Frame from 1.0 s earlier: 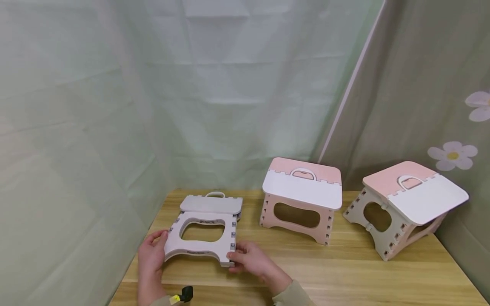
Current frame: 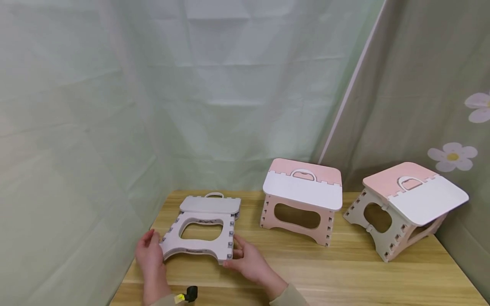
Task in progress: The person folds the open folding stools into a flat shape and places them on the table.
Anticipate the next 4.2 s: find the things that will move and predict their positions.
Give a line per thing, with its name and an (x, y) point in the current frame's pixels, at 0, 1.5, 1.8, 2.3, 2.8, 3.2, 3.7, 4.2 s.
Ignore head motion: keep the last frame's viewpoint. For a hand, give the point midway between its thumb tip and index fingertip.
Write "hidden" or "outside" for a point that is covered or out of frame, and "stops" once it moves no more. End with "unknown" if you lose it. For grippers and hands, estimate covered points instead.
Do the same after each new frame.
left hand: (144, 231) (144, 229) (144, 228) (131, 227) (166, 209) (206, 200) (251, 207) (258, 216)
right hand: (219, 250) (217, 253) (217, 254) (230, 244) (289, 226) (326, 221) (324, 224) (320, 224)

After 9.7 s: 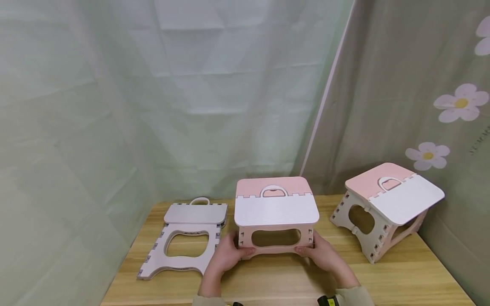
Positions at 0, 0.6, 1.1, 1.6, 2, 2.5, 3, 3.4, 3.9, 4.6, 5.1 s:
right hand: (290, 240) (289, 240) (288, 242) (288, 244) (288, 247) (287, 246) (287, 247) (286, 246) (286, 246) (286, 250) (286, 251)

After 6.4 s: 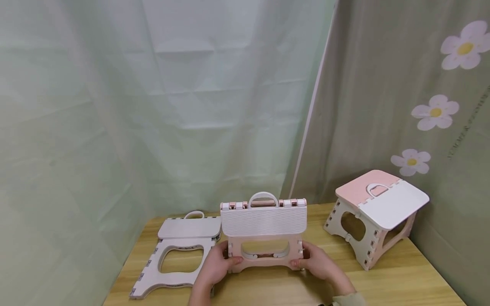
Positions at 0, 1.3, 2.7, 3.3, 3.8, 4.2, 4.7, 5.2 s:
pink and white folding stool: (264, 233) (264, 231) (265, 228) (264, 228) (263, 230) (261, 236) (261, 243) (261, 244)
right hand: (283, 255) (283, 254) (285, 250) (284, 251) (283, 254) (283, 261) (283, 267) (284, 267)

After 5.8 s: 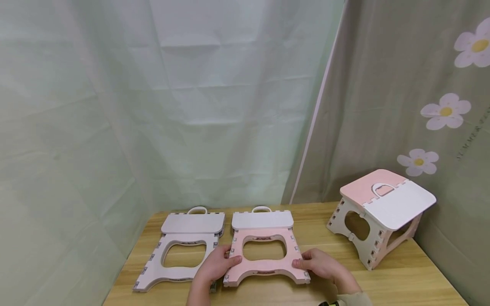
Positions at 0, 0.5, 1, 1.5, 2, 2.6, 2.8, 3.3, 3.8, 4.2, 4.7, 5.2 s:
left hand: (229, 253) (229, 253) (226, 249) (224, 247) (225, 248) (225, 249) (224, 248) (220, 243) (220, 234) (234, 231) (258, 229) (263, 230)
right hand: (286, 265) (286, 264) (286, 262) (285, 261) (287, 259) (288, 258) (287, 259) (291, 251) (316, 241) (376, 234) (377, 239) (374, 239)

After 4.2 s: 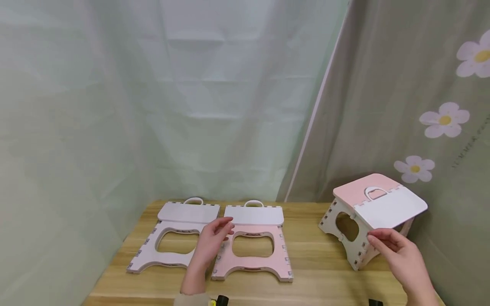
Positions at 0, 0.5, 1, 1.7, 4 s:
left hand: (224, 223) (248, 223) (252, 224) (257, 226) (294, 242)
right hand: (363, 236) (364, 241) (361, 241) (340, 242) unknown

